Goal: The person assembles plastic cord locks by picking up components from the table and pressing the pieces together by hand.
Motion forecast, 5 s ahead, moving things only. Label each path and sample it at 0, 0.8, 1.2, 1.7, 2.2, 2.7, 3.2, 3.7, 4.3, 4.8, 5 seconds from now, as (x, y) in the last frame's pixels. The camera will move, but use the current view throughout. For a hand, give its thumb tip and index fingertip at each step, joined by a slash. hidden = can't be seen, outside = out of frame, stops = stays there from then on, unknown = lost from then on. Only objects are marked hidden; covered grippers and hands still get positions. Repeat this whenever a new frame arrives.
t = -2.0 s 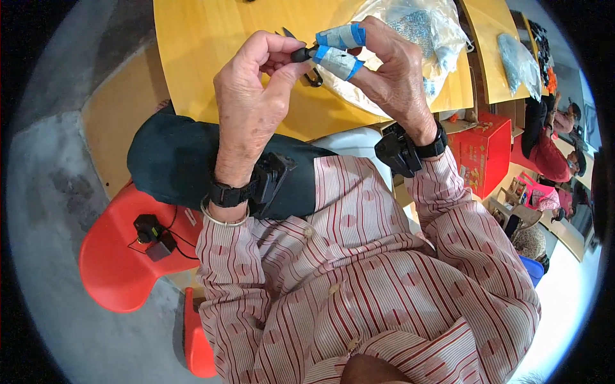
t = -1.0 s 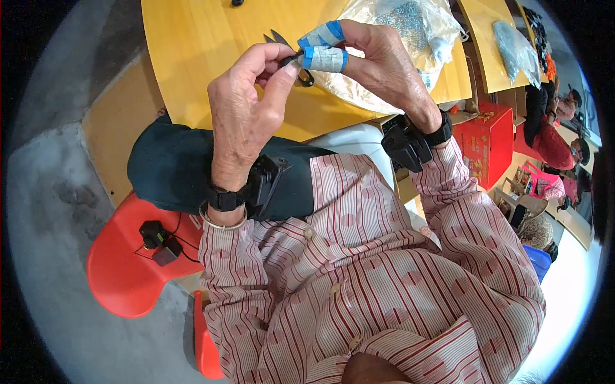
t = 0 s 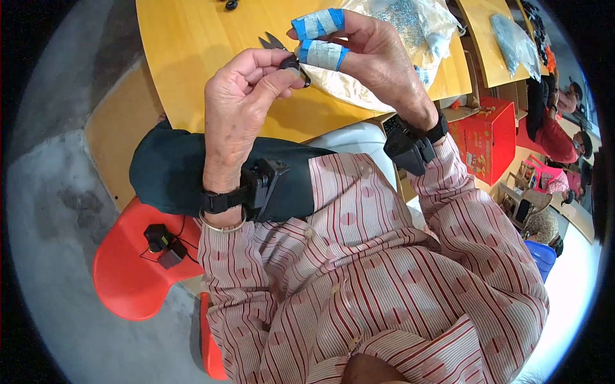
black plastic cord lock: (289, 63) (287, 70) (286, 75) (282, 59) (283, 58) (285, 65) (287, 68) (290, 76) (295, 68) (300, 74) (303, 74)
left hand: (287, 72)/(289, 58) (291, 75)/(288, 62) (291, 81)/(287, 71) (280, 69)/(284, 64) (280, 65)/(284, 61) (279, 69)/(285, 65) (283, 70)/(288, 67) (282, 75)/(287, 72) (291, 73)/(269, 32) (317, 108)/(311, 46) (319, 108)/(315, 45)
right hand: (311, 54)/(299, 32) (303, 59)/(292, 48) (299, 66)/(296, 49) (308, 81)/(295, 34) (310, 80)/(298, 50) (299, 86)/(302, 63) (302, 88)/(301, 66) (298, 94)/(298, 71) (299, 92)/(305, 61) (310, 95)/(319, 70) (312, 94)/(320, 71)

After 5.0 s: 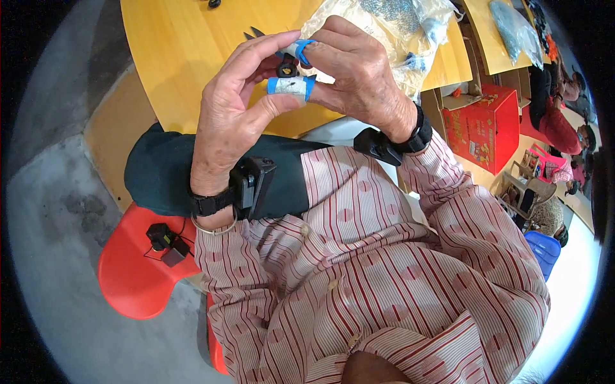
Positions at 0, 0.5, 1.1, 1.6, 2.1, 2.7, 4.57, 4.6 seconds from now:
black plastic cord lock: (287, 68) (287, 73) (293, 77) (295, 74) (294, 79) (293, 87) (286, 78) (284, 78)
left hand: (306, 102)/(297, 37) (301, 105)/(296, 43) (305, 106)/(300, 50) (278, 77)/(283, 66) (286, 84)/(291, 80) (284, 90)/(283, 89) (279, 76)/(281, 72) (278, 74)/(281, 70)
right hand: (300, 88)/(305, 64) (299, 94)/(305, 67) (304, 95)/(309, 66) (303, 60)/(303, 50) (313, 93)/(312, 73) (317, 105)/(311, 86) (303, 95)/(306, 73) (301, 94)/(304, 72)

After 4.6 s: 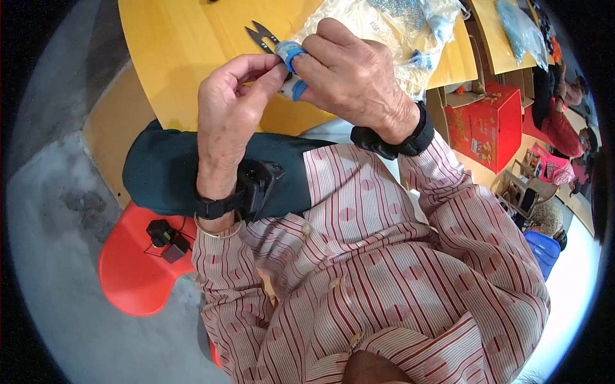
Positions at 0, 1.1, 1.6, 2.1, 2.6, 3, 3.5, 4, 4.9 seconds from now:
black plastic cord lock: (287, 75) (292, 67) (293, 78) (300, 88) (301, 87) (302, 88) (301, 96) (301, 94) (312, 82)
left hand: (281, 71)/(283, 67) (272, 73)/(288, 61) (289, 89)/(294, 81) (296, 97)/(300, 86) (297, 95)/(304, 83) (296, 94)/(303, 84) (295, 104)/(303, 95) (295, 102)/(302, 97) (327, 116)/(325, 51)
right hand: (304, 91)/(308, 69) (302, 84)/(290, 49) (303, 95)/(286, 62) (306, 106)/(288, 71) (306, 103)/(287, 69) (306, 105)/(288, 69) (307, 114)/(292, 79) (308, 119)/(297, 89) (309, 109)/(302, 70)

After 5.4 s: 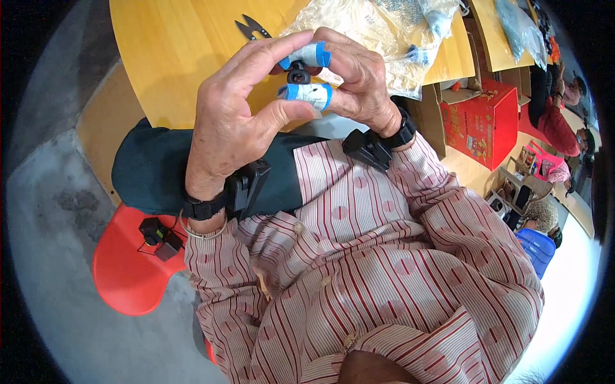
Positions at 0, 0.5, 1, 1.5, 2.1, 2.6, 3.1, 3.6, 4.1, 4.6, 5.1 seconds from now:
black plastic cord lock: (298, 75) (295, 68) (292, 76) (286, 72) (264, 57) (265, 61) (264, 62) (265, 67) (264, 69) (271, 71) (267, 64)
left hand: (316, 112)/(312, 45) (317, 115)/(303, 39) (313, 111)/(300, 42) (268, 72)/(279, 63) (259, 65)/(268, 58) (268, 69)/(265, 60) (262, 70)/(261, 59) (263, 76)/(261, 61) (265, 77)/(259, 64) (268, 76)/(269, 69) (265, 71)/(267, 60)
right hand: (294, 102)/(291, 62) (291, 93)/(286, 50) (289, 100)/(294, 61) (297, 85)/(299, 58) (288, 84)/(271, 39) (285, 50)/(274, 29) (292, 54)/(275, 38) (285, 58)/(275, 35) (282, 61)/(272, 38) (287, 65)/(272, 44) (287, 59)/(275, 34)

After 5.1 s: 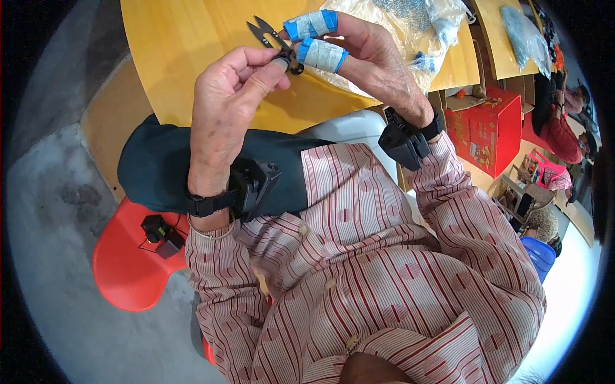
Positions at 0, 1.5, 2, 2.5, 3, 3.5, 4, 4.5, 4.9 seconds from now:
black plastic cord lock: (283, 61) (298, 79) (303, 94) (303, 93) (285, 76) (259, 56) (250, 53) (246, 55) (244, 54)
left hand: (280, 68)/(282, 58) (321, 122)/(307, 50) (325, 134)/(314, 64) (325, 131)/(314, 66) (284, 81)/(284, 78) (263, 70)/(251, 48) (255, 58)/(252, 45) (245, 58)/(252, 47) (246, 56)/(248, 46)
right hand: (303, 56)/(291, 32) (302, 103)/(309, 66) (311, 128)/(315, 75) (315, 117)/(326, 82) (305, 82)/(299, 64) (287, 48)/(286, 27) (286, 48)/(284, 30) (297, 25)/(296, 8) outside

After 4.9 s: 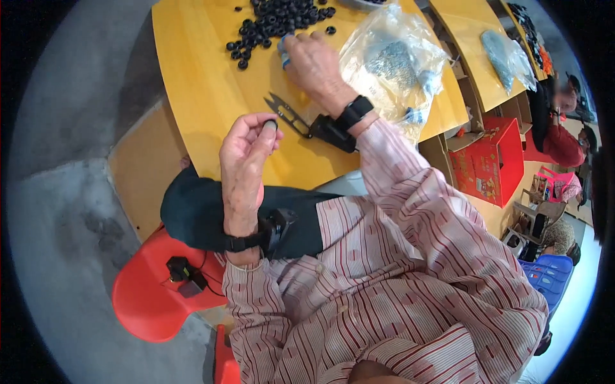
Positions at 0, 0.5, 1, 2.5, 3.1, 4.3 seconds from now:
black plastic cord lock: (271, 125) (260, 128) (272, 121) (284, 132) (275, 125) (257, 113)
left hand: (272, 126)/(273, 118) (261, 127)/(261, 119) (276, 131)/(273, 110) (277, 129)/(282, 118) (274, 130)/(277, 119) (259, 118)/(260, 105)
right hand: (292, 59)/(290, 50) (286, 84)/(279, 67) (296, 111)/(284, 83) (303, 141)/(290, 118) (327, 35)/(319, 26) (300, 79)/(279, 52)

